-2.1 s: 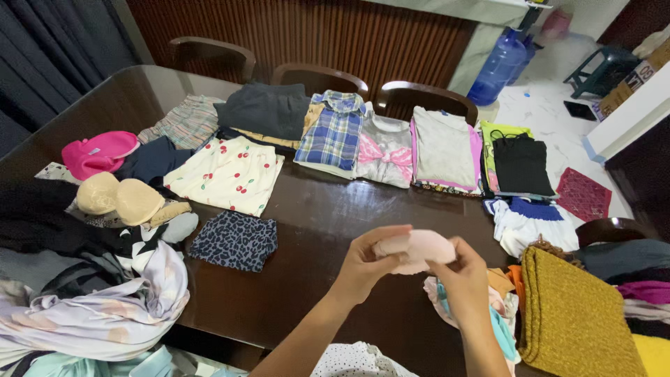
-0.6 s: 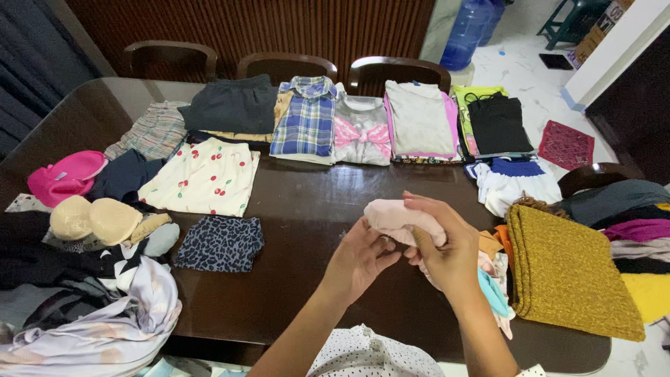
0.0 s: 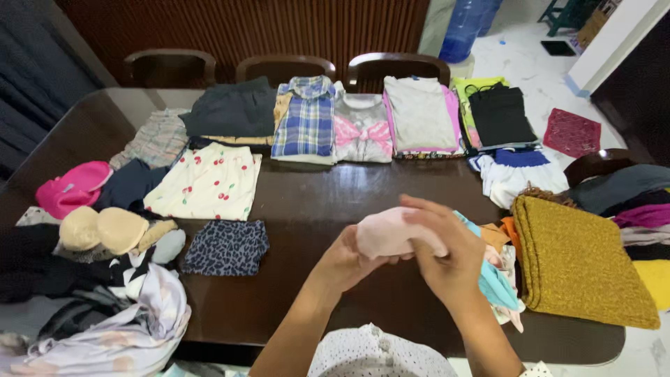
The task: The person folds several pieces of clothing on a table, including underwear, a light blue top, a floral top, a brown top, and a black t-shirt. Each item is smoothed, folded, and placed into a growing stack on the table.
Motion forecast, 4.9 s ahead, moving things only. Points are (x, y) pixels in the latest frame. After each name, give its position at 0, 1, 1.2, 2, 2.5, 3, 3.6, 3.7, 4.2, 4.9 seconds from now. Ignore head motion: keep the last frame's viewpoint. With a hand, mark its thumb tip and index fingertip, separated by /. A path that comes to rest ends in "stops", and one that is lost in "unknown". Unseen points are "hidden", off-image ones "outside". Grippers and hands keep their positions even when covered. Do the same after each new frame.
rolled pale pink underwear: (396, 232) (375, 226) (394, 225) (397, 223) (427, 210) (383, 230) (294, 257) (278, 258) (207, 248) (194, 226)
left hand: (372, 257)/(395, 241) (360, 226)/(353, 215) (371, 242)/(384, 208) (379, 234)/(373, 209) (379, 223)/(405, 217) (364, 232)/(359, 223) (286, 267)/(271, 253) (271, 272)/(256, 261) (196, 268)/(181, 246) (179, 242)/(165, 228)
right hand: (418, 232)/(411, 213) (379, 264)/(376, 234) (403, 236)/(396, 213) (419, 238)/(434, 210) (439, 217)/(438, 201) (402, 240)/(391, 221) (308, 270)/(289, 243) (291, 254)/(279, 233) (219, 253)/(207, 233) (201, 235)/(194, 222)

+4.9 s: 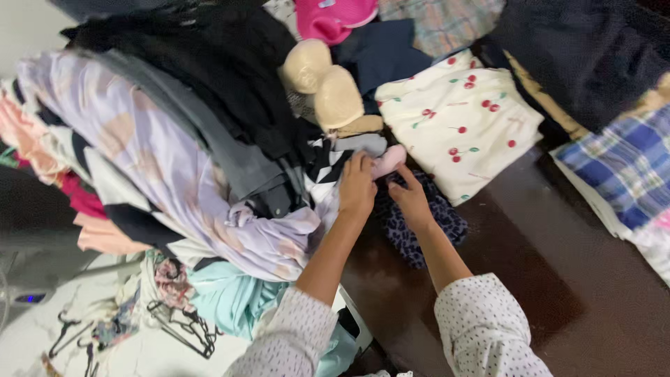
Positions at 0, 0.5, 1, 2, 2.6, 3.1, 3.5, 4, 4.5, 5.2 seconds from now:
rolled pale pink underwear: (388, 160) (355, 153) stops
left hand: (372, 185)/(372, 162) (502, 301)/(531, 285) outside outside (577, 364)/(618, 361) outside outside outside (586, 327)/(569, 307) (455, 341)/(452, 332)
right hand: (392, 187)/(394, 164) (503, 298)/(506, 283) outside outside outside outside outside outside outside outside

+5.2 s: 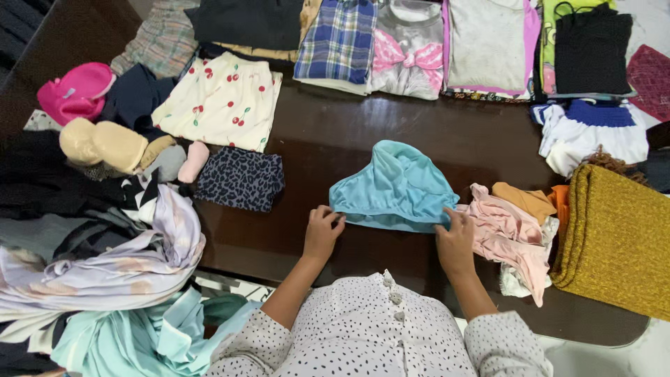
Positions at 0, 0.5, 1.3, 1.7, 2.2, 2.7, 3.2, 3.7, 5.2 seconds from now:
light blue underwear: (395, 191) (410, 163) (410, 123) (383, 193) (377, 187) (379, 182) (383, 162) (381, 171) (381, 178)
left hand: (343, 221)/(338, 217) (333, 160)/(335, 150) (326, 131)/(337, 125) (329, 217)/(335, 214) (359, 164)/(356, 156) (375, 145)/(379, 152) (379, 157)/(383, 140) (346, 211)/(350, 202) (372, 220)/(372, 208)
right hand: (440, 234)/(437, 229) (494, 187)/(506, 177) (495, 169)/(491, 161) (450, 237)/(444, 228) (376, 161)/(380, 166) (397, 146)/(397, 137) (387, 158)/(387, 139) (413, 218)/(412, 203) (393, 218)/(391, 209)

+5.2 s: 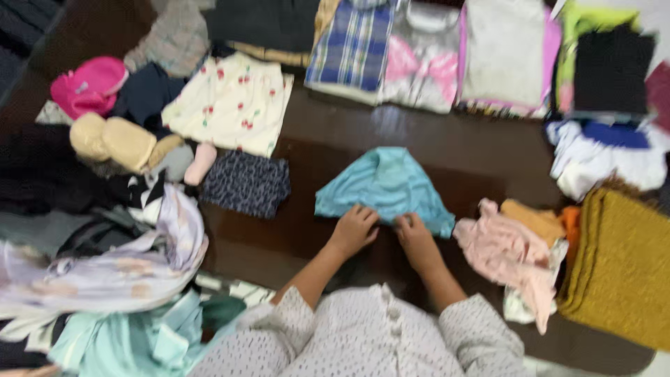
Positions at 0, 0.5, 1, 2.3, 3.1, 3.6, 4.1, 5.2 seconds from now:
light blue underwear: (385, 191) (384, 197) (384, 202) (386, 209) (381, 202) (383, 206) (384, 205) (390, 201)
left hand: (375, 233)/(375, 220) (375, 230)/(374, 226) (376, 236)/(374, 234) (339, 225)/(341, 224) (318, 223)/(320, 212) (323, 209)/(328, 204) (326, 204)/(325, 200) (377, 215)/(384, 198)
right hand: (397, 231)/(395, 223) (399, 228)/(403, 223) (394, 247)/(395, 237) (424, 250)/(410, 233) (444, 240)/(438, 227) (443, 233)/(440, 226) (445, 223)/(447, 215) (431, 201)/(438, 209)

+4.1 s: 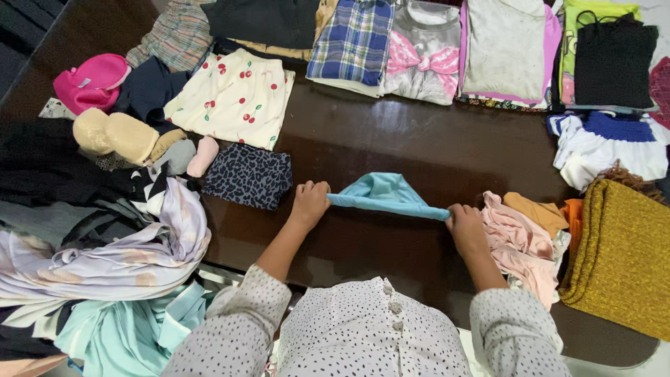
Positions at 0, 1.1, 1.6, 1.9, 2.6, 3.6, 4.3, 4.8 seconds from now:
light blue underwear: (385, 198) (392, 194) (419, 187) (420, 174) (443, 178) (445, 189) (516, 237) (630, 329)
left hand: (327, 196)/(326, 192) (379, 208)/(386, 191) (399, 202)/(420, 173) (406, 158)/(416, 151) (429, 191)/(431, 155) (429, 193)/(445, 193) (513, 227)/(517, 216) (605, 287)/(605, 265)
right hand: (447, 215)/(449, 208) (433, 193)/(440, 201) (465, 145)/(470, 135) (424, 205)/(415, 179) (446, 184)/(447, 179) (479, 176)/(473, 193) (544, 237)/(533, 215) outside

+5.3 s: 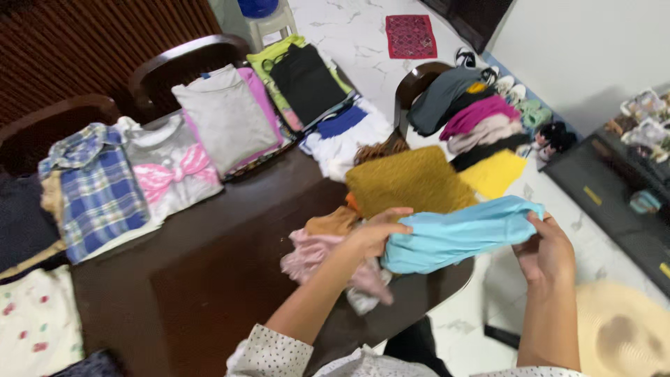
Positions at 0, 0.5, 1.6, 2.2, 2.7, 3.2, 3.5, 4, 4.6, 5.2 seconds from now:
light blue underwear: (461, 235) (477, 108) (461, 113) (461, 113) (461, 113) (461, 113) (461, 113) (461, 113) (461, 113) hidden
peach pink underwear: (319, 260) (319, 260) (296, 266) (174, 288) (176, 291) (245, 297) (261, 275) (378, 237) (484, 97) (463, 112)
left hand: (410, 228)/(415, 205) (445, 111)/(424, 84) (300, 264)/(303, 251) (140, 263)/(166, 257) (95, 275)/(123, 262) (206, 277)/(210, 281) (207, 237)/(222, 237) (302, 183)/(310, 177) (406, 83)/(410, 77) (407, 184)/(413, 171)
right hand: (533, 212)/(530, 204) (525, 120)/(534, 112) (275, 218)/(281, 219) (174, 299)/(184, 280) (196, 290)/(219, 273) (229, 264)/(230, 256) (302, 285)/(309, 284) (455, 217)/(464, 186) (581, 71)/(583, 53) (482, 142)/(485, 136)

